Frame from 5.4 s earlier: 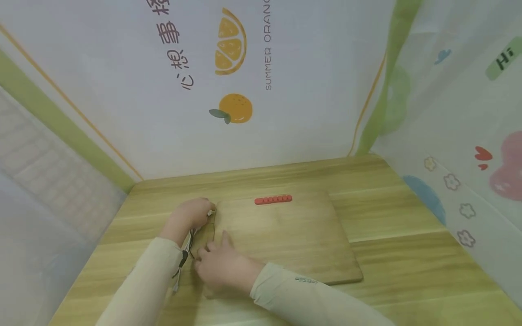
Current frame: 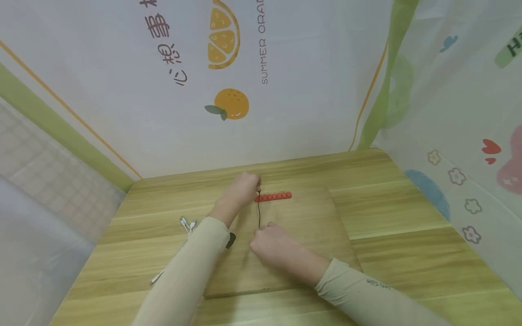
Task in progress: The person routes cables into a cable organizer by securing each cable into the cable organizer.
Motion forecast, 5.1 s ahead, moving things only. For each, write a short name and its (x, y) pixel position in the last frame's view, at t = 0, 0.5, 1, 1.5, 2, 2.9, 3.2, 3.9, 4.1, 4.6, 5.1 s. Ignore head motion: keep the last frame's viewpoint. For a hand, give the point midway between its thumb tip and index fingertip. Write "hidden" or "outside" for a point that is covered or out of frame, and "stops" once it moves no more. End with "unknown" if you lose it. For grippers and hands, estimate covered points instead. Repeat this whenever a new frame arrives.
left hand: (256, 190) (256, 192) (258, 192) (258, 193) (257, 194) (254, 191) (254, 193) (248, 194) (239, 195) (218, 203) (208, 210)
right hand: (257, 249) (260, 247) (261, 246) (260, 249) (262, 252) (256, 256) (256, 259) (253, 259) (249, 261) (233, 269) (214, 282)

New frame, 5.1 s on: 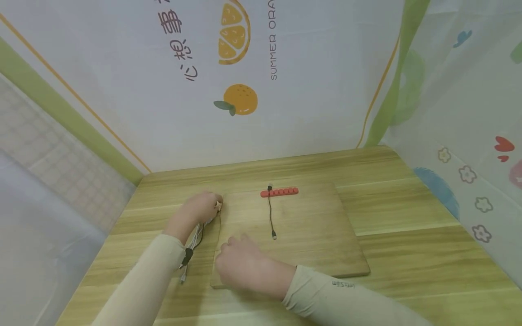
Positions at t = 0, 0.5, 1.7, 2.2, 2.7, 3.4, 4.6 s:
left hand: (216, 205) (212, 211) (208, 204) (210, 208) (203, 213) (209, 222) (210, 223)
right hand: (222, 273) (216, 282) (216, 285) (216, 286) (216, 285) (220, 283) (223, 286)

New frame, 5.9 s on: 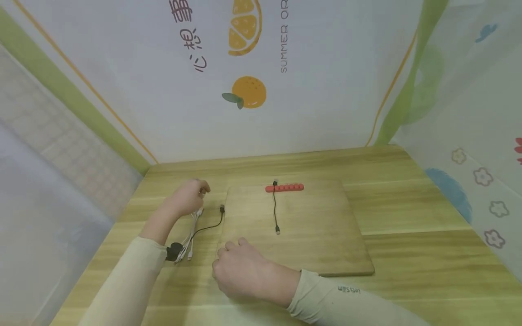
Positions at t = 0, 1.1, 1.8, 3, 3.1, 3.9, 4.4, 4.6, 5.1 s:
short white USB cable: (194, 226) (224, 187) (250, 191) (283, 191) (284, 193) (282, 200) stops
left hand: (201, 194) (219, 162) (245, 155) (277, 156) (278, 159) (278, 177) stops
right hand: (216, 277) (228, 231) (251, 236) (283, 236) (286, 237) (283, 229) (283, 234) stops

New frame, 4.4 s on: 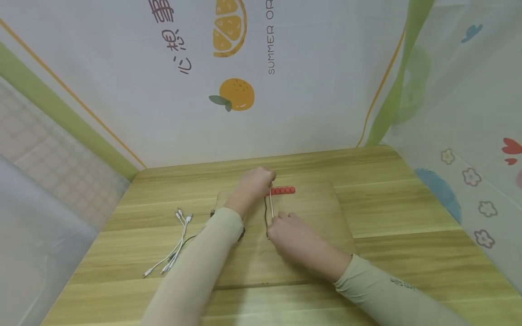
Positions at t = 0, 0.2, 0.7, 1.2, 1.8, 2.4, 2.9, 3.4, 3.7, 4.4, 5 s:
left hand: (269, 183) (268, 183) (266, 183) (267, 184) (269, 186) (267, 184) (253, 185) (228, 189) (216, 193) (188, 216) (186, 222)
right hand: (274, 239) (274, 239) (276, 238) (275, 238) (275, 242) (273, 242) (270, 240) (253, 244) (245, 246) (214, 278) (204, 292)

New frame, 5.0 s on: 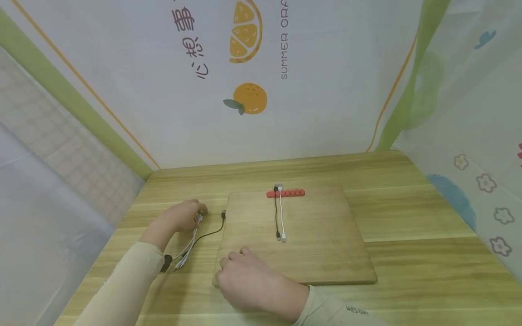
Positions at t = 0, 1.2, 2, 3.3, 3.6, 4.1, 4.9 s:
short white USB cable: (193, 240) (193, 239) (198, 223) (219, 198) (224, 200) (248, 204) (277, 195)
left hand: (198, 221) (196, 211) (198, 189) (204, 178) (210, 181) (233, 182) (266, 162)
right hand: (216, 288) (218, 288) (215, 277) (224, 243) (231, 242) (253, 248) (281, 236)

